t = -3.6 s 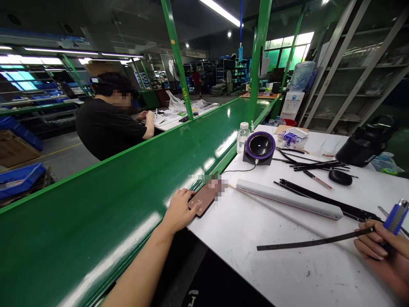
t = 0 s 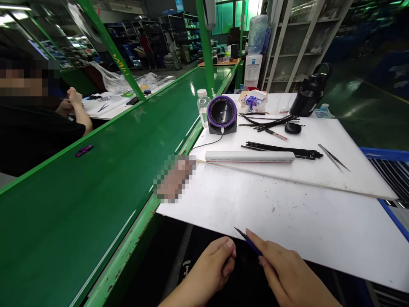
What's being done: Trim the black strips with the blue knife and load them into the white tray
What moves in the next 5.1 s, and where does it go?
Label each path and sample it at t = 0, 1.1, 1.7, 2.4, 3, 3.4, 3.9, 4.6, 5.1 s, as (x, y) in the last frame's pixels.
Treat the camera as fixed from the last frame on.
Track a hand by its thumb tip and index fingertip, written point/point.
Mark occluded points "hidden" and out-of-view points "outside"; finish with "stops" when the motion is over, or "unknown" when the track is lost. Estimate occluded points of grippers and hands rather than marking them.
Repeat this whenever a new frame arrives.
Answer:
blue utility knife: (253, 246) (245, 242) (241, 241) stops
thin black strip: hidden (218, 278) (212, 288) (208, 295) (211, 288) stops
right hand: (264, 259)/(244, 233) (268, 263)/(242, 236) (267, 268)/(242, 238) (265, 267)/(243, 236) (265, 267)/(242, 236) (266, 266)/(242, 234) (267, 266)/(242, 235) (265, 270)/(242, 236) (265, 269)/(243, 236)

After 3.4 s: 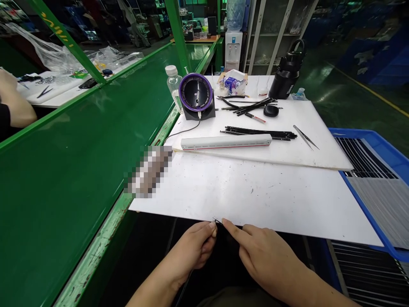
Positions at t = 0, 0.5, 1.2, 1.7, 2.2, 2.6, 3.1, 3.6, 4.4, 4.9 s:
thin black strip: (190, 275) (192, 275) (192, 277) (192, 277) (193, 277) (187, 290) (198, 261) (193, 276) (192, 276) (190, 279)

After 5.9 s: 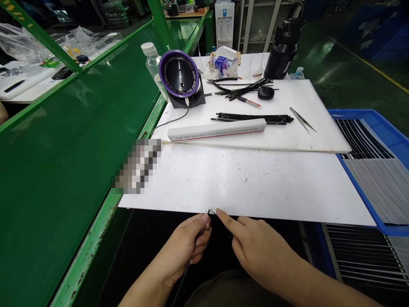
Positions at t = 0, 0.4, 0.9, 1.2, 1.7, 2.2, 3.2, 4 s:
thin black strip: (187, 269) (188, 270) (191, 270) (187, 269) (183, 268) (183, 267) (182, 269) (195, 255)

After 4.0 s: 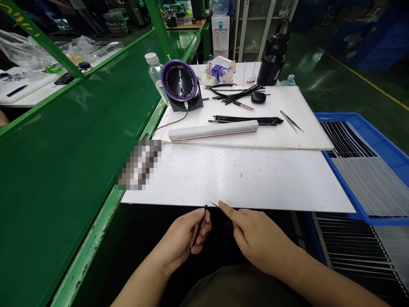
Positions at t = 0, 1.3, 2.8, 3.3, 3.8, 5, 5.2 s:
blue utility knife: (217, 206) (215, 207) (217, 208) (222, 206) (203, 209) (201, 209) (204, 206)
thin black strip: (194, 241) (187, 258) (194, 245) (176, 267) (178, 236) (177, 234) (178, 233)
left hand: (206, 208)/(210, 221) (209, 207)/(206, 219) (208, 213)/(209, 225) (200, 212)/(200, 226) (190, 209)/(192, 222) stops
right hand: (238, 226)/(220, 203) (235, 226)/(217, 204) (237, 228)/(218, 205) (237, 224)/(221, 200) (225, 224)/(204, 205) (226, 227)/(204, 207) (222, 224)/(203, 203)

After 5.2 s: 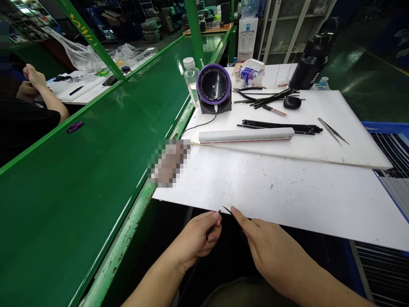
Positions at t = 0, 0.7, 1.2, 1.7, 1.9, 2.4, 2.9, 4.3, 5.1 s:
blue utility knife: (231, 213) (225, 214) (235, 213) (226, 211) (221, 213) (221, 212) (224, 212) (219, 212) (220, 212)
thin black strip: (206, 237) (207, 236) (200, 249) (193, 264) (192, 265) (203, 237) (186, 279) (203, 236) (202, 236)
right hand: (250, 235)/(231, 210) (254, 242)/(229, 213) (253, 234)/(235, 208) (248, 233)/(226, 208) (245, 234)/(223, 210) stops

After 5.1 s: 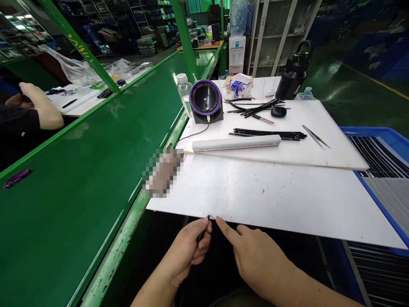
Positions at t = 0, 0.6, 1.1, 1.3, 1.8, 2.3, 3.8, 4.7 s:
thin black strip: (197, 245) (198, 251) (202, 244) (201, 245) (198, 245) (189, 270) stops

